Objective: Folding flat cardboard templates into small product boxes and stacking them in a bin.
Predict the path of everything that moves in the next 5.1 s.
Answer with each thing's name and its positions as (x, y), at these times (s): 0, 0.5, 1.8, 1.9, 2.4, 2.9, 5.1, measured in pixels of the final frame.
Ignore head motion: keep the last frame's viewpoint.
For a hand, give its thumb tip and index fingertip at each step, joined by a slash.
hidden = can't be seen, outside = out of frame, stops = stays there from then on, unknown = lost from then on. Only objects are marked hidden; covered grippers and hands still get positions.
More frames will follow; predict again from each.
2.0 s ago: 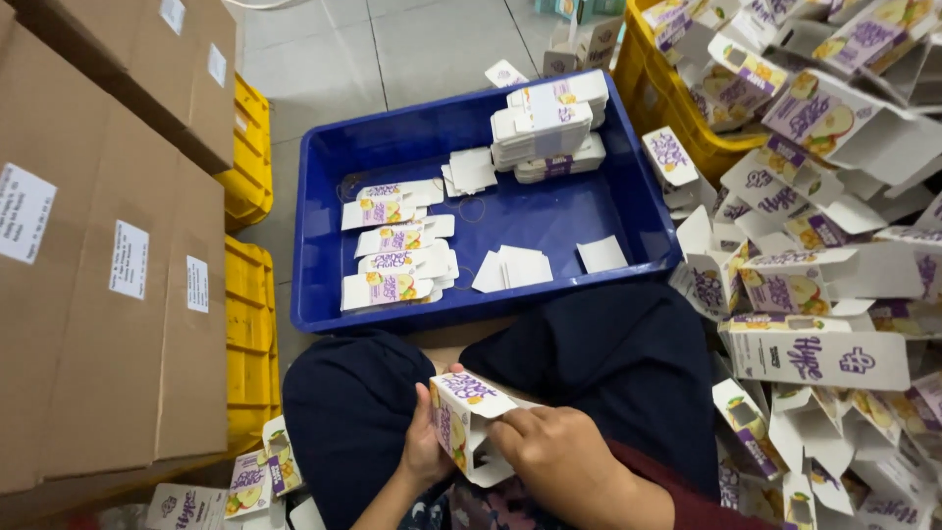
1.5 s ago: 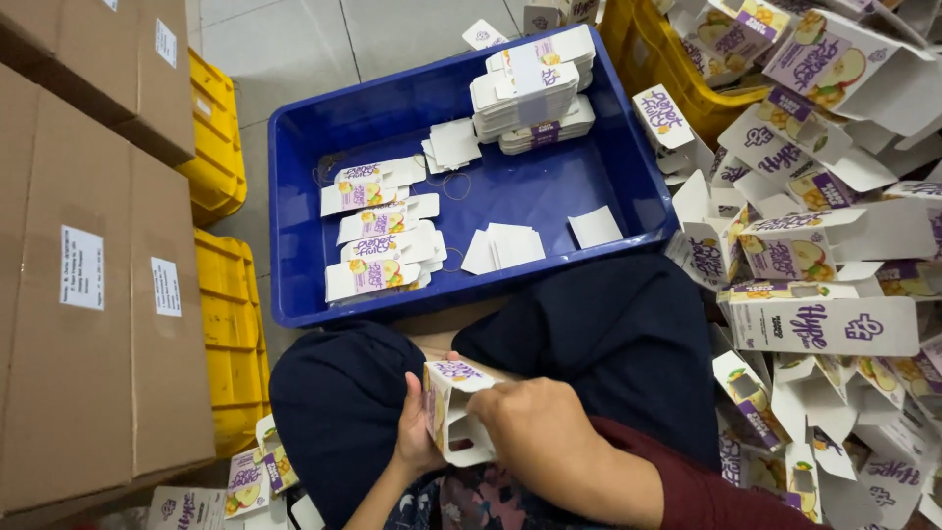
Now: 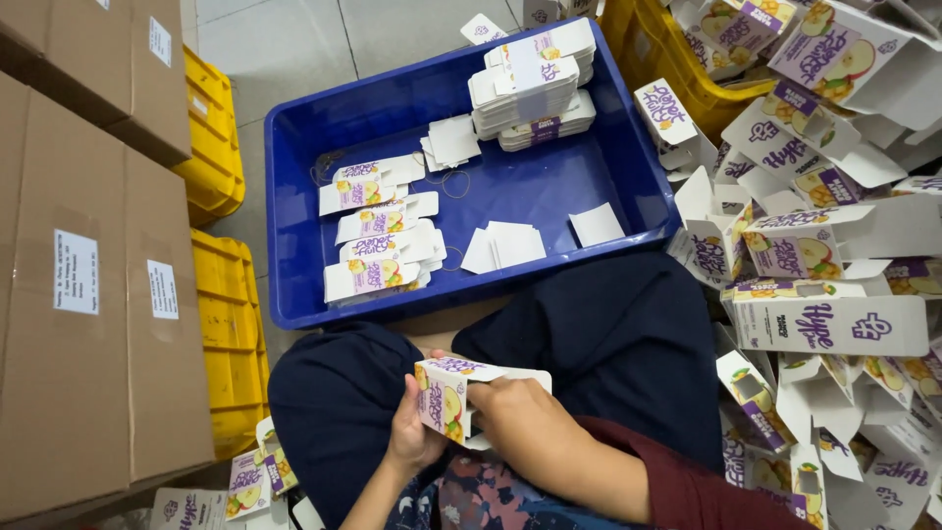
white and purple fruit-print box: (459, 397) (460, 398) (443, 394) (445, 395) (438, 396) (434, 397) hidden
left hand: (409, 377)/(443, 353) (415, 375)/(448, 353) (400, 375)/(433, 352) (403, 376)/(437, 355) (403, 373)/(435, 353) (404, 370)/(439, 354) (399, 293)/(379, 233)
right hand: (484, 419)/(482, 414) (483, 413)/(482, 406) (464, 416)/(460, 403) (460, 412)/(460, 402) (453, 421)/(461, 416) (451, 419)/(456, 417) unknown

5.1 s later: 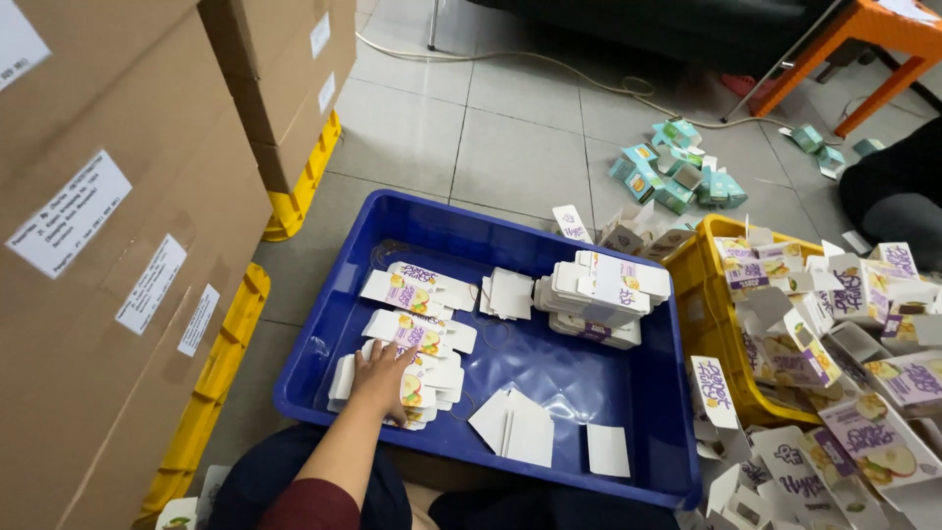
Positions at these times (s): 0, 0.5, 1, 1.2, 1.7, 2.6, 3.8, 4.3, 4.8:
white and purple fruit-print box: (403, 387) (405, 389) (449, 340) (475, 353) (508, 364) (502, 384) (512, 380) (500, 380) (504, 390)
left hand: (402, 423)/(413, 349) (398, 417)/(407, 345) (470, 384)/(438, 327) (478, 361)/(471, 348) (454, 364)/(466, 315) (487, 390)/(485, 336) (504, 393)/(502, 368) (519, 416)/(490, 355) (513, 410)/(499, 368)

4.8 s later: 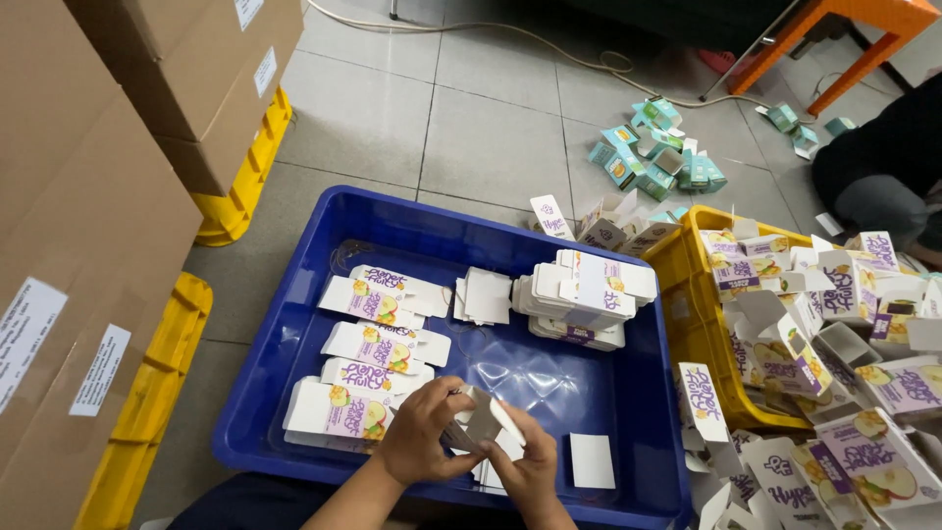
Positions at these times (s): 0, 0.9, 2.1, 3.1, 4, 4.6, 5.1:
white and purple fruit-print box: (478, 423) (468, 423) (466, 422) (464, 411) (424, 376) (457, 445) (454, 435)
white cardboard insert: hidden hidden hidden hidden (514, 452) (508, 396) (504, 410)
left hand: (488, 449)/(473, 403) (490, 449)/(473, 392) (479, 452)/(468, 383) (481, 456)/(460, 372) (457, 402)/(421, 359) (449, 463)/(481, 408) (448, 456)/(473, 414)
right hand: (481, 444)/(499, 404) (481, 437)/(481, 404) (447, 507)/(456, 411) (500, 421)/(478, 413) (521, 442)/(521, 424) (507, 413)/(523, 373) (489, 418)/(498, 393)

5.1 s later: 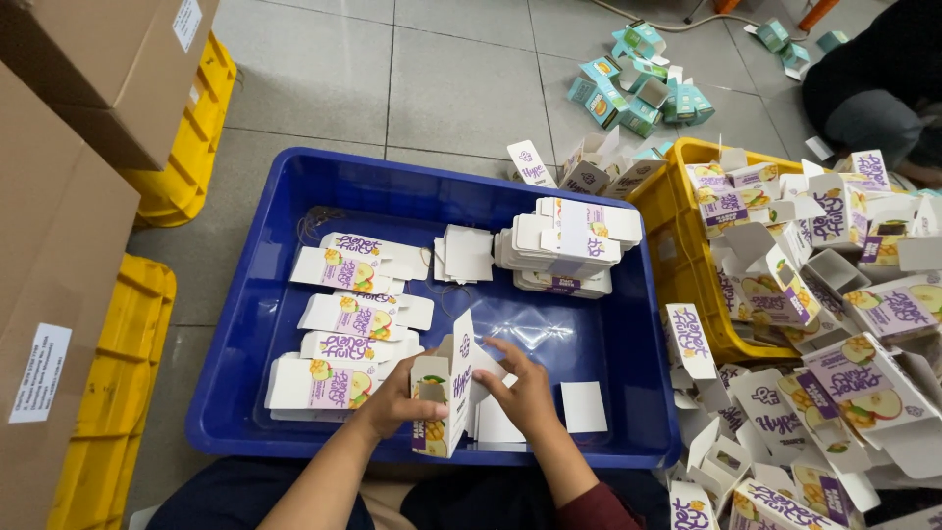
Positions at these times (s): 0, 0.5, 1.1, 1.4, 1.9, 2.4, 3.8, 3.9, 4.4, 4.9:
white and purple fruit-print box: (440, 395) (438, 388) (437, 348) (426, 334) (450, 361) (440, 351) (452, 362) (452, 364) stops
white cardboard insert: (490, 364) (479, 377) (521, 332) (571, 321) (532, 345) (499, 356) (496, 384) (495, 386) (497, 382) hidden
left hand: (435, 416)/(458, 371) (435, 405)/(445, 378) (449, 389)/(417, 320) (436, 372)/(407, 312) (437, 399)/(440, 333) (435, 385)/(433, 333) (452, 395)/(437, 326) (453, 398)/(439, 329) (452, 401)/(440, 330) (449, 405)/(446, 332)
right hand: (475, 374)/(483, 348) (471, 394)/(475, 357) (522, 344)/(529, 325) (585, 332)/(579, 314) (554, 356)/(540, 339) (503, 358)/(500, 349) (507, 378)/(494, 372) (502, 378)/(489, 373) (501, 375)/(482, 373) (498, 383)/(483, 376)

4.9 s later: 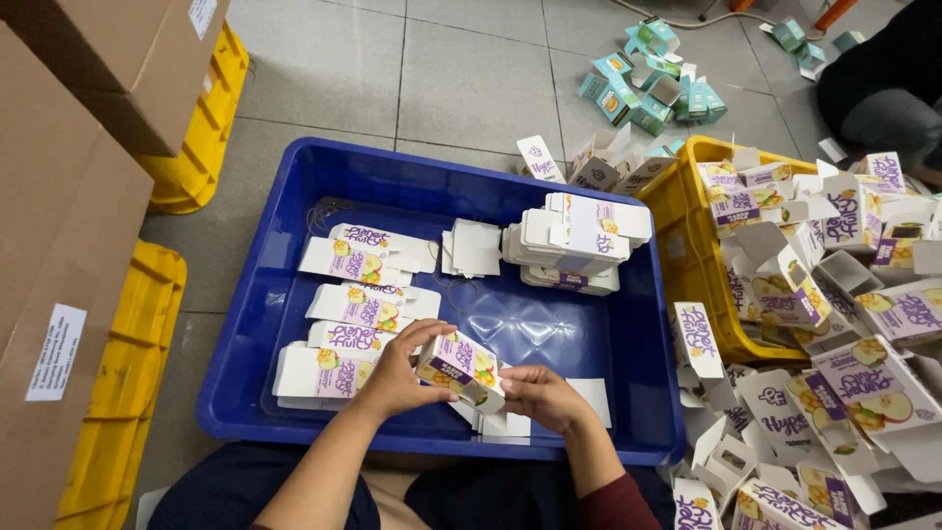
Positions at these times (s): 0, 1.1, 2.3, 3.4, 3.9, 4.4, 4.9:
white and purple fruit-print box: (461, 368) (466, 364) (450, 341) hidden hidden hidden hidden
left hand: (457, 402)/(455, 329) (459, 392)/(451, 327) (446, 355)/(429, 318) (441, 465)/(411, 387) (439, 463)/(409, 391) stops

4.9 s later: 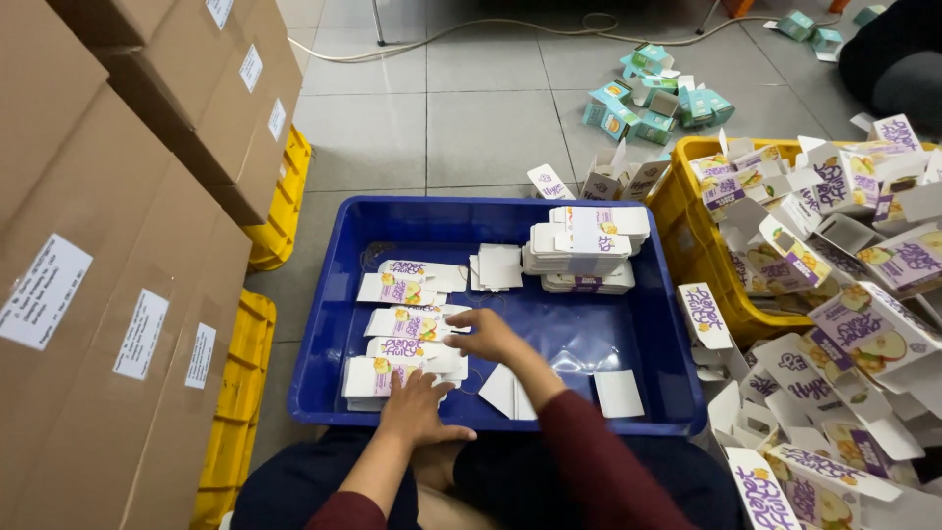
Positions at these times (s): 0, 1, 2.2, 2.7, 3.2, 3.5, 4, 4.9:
white and purple fruit-print box: (414, 324) (423, 306) (451, 297) (453, 294) (460, 329) (496, 332) (497, 336) (480, 327)
left hand: (472, 440)/(449, 386) (472, 440)/(451, 385) (542, 478)/(504, 461) (452, 503)/(459, 503) (464, 426)/(451, 435) (475, 370)/(464, 288) (498, 357)/(474, 304) (488, 346)/(457, 298)
right hand: (450, 343)/(451, 323) (452, 321)/(446, 310) (481, 354)/(478, 318) (496, 360)/(490, 318) (497, 359)/(491, 335) (515, 351)/(516, 343) (576, 326)/(579, 316) (546, 390)/(546, 373)

